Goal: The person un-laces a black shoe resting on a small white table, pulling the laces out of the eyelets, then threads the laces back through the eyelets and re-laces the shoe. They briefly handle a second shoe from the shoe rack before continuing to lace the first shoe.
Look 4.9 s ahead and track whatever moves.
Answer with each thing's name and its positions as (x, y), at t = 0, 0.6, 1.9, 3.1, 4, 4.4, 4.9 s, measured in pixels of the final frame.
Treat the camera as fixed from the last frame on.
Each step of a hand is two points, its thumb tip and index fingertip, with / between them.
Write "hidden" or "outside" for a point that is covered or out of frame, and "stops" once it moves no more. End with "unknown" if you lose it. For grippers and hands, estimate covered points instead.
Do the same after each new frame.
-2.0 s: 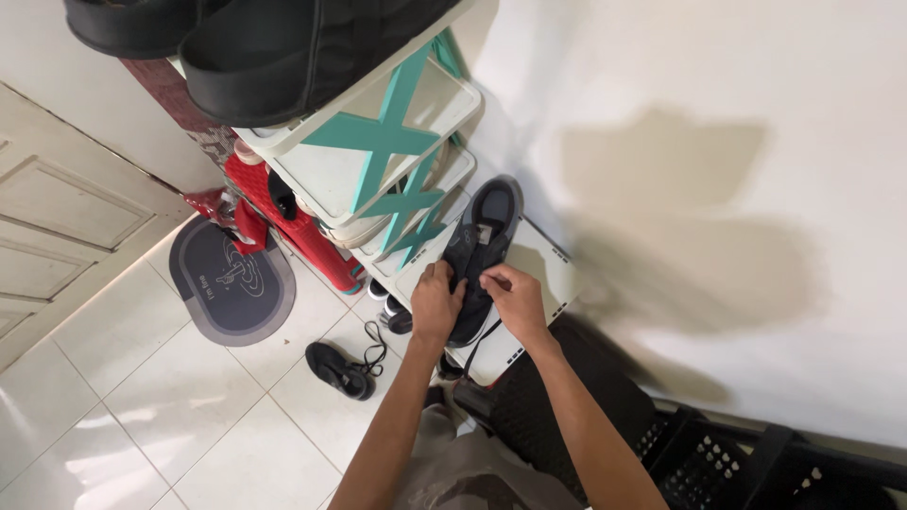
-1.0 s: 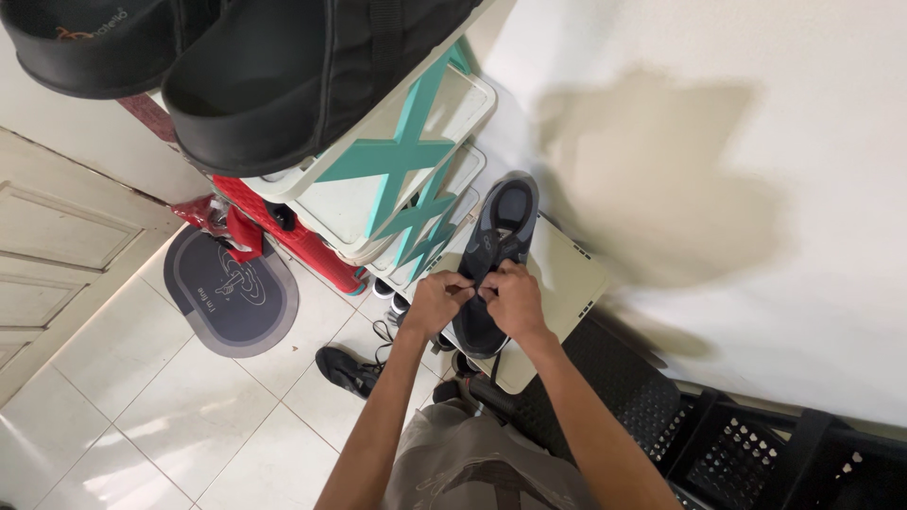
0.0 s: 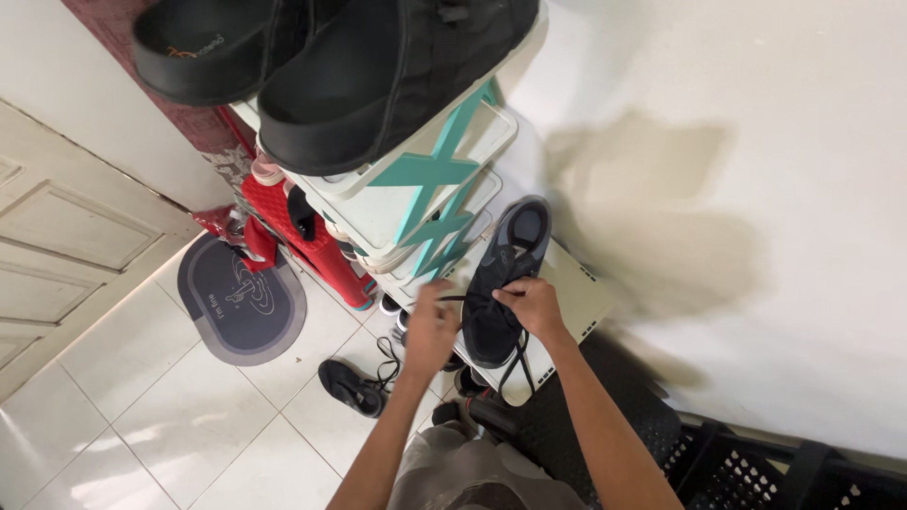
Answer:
black sneaker with grey insole: (505, 280) (507, 280) (517, 275) (518, 274) (517, 277) (516, 277) (530, 289)
black shoelace: (479, 299) (480, 303) (495, 296) (496, 294) (488, 301) (485, 304) (518, 317)
left hand: (451, 306)/(447, 287) (453, 306)/(449, 311) (491, 304)/(488, 290) (492, 303)/(488, 294) (486, 318)/(472, 286) (471, 303)/(477, 286) (508, 300)/(485, 253)
right hand: (496, 294)/(502, 291) (497, 295)/(504, 292) (501, 290)/(505, 287) (501, 291)/(506, 289) (500, 290)/(506, 287) (506, 291)/(511, 289) (539, 331)/(524, 328)

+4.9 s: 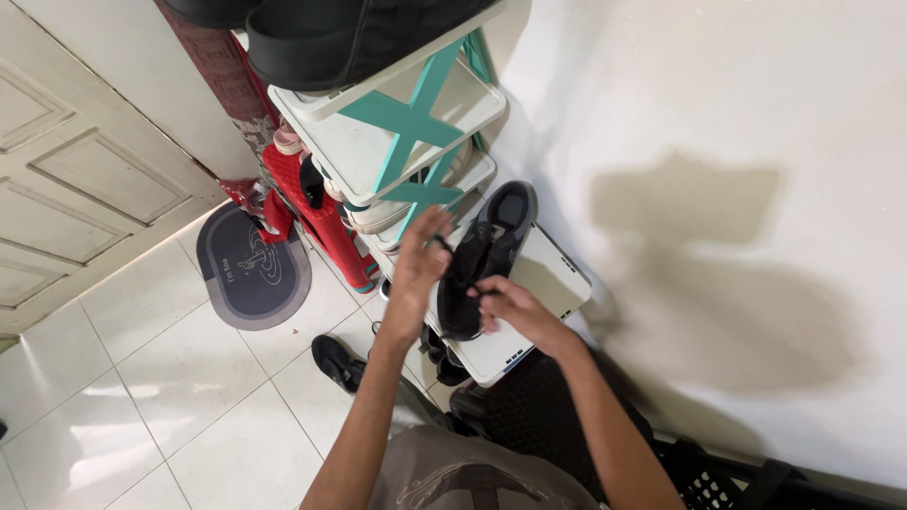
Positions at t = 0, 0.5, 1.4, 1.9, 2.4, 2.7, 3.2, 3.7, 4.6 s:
black shoelace: (462, 278) (507, 290) (484, 299) (483, 294) (451, 285) (456, 289) (462, 290) (477, 288) (480, 287)
left hand: (446, 250)/(435, 209) (494, 291)/(489, 276) (474, 285)/(478, 285) (494, 298)/(493, 282) (448, 278)/(453, 274) (460, 286)/(460, 280) (472, 289)/(470, 282) (470, 282)/(473, 279) (472, 285)/(478, 278)
right hand: (484, 298)/(474, 297) (528, 283)/(526, 299) (496, 290)/(493, 306) (496, 279)/(489, 296) (492, 280)/(508, 285) (473, 269)/(498, 288) (481, 276)/(496, 288) (491, 280)/(488, 279) (488, 281)/(488, 284)

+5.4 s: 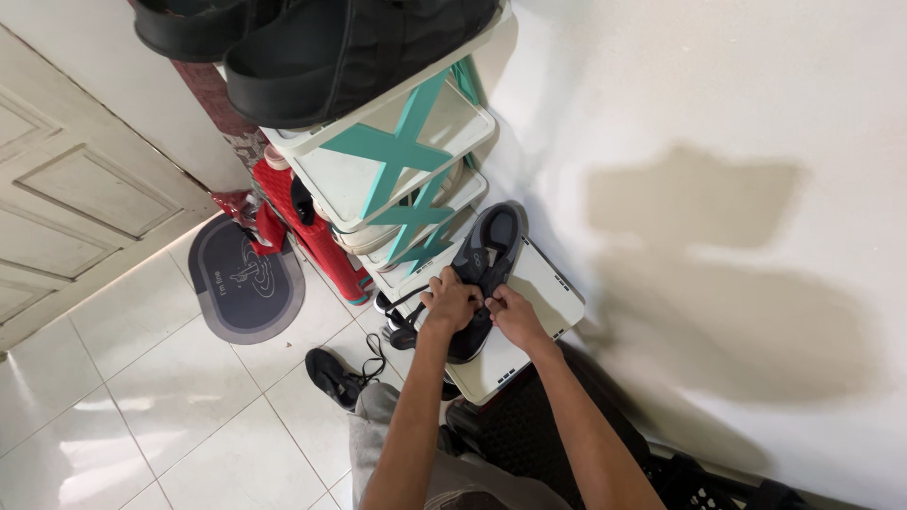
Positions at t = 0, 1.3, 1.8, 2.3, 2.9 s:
black sneaker with grey insole: (480, 278) (470, 267) (466, 266) (471, 266) (481, 280)
left hand: (479, 305)/(482, 302) (462, 300)/(468, 297) (460, 301)/(468, 298) (460, 300)/(466, 301) (468, 313)/(478, 311)

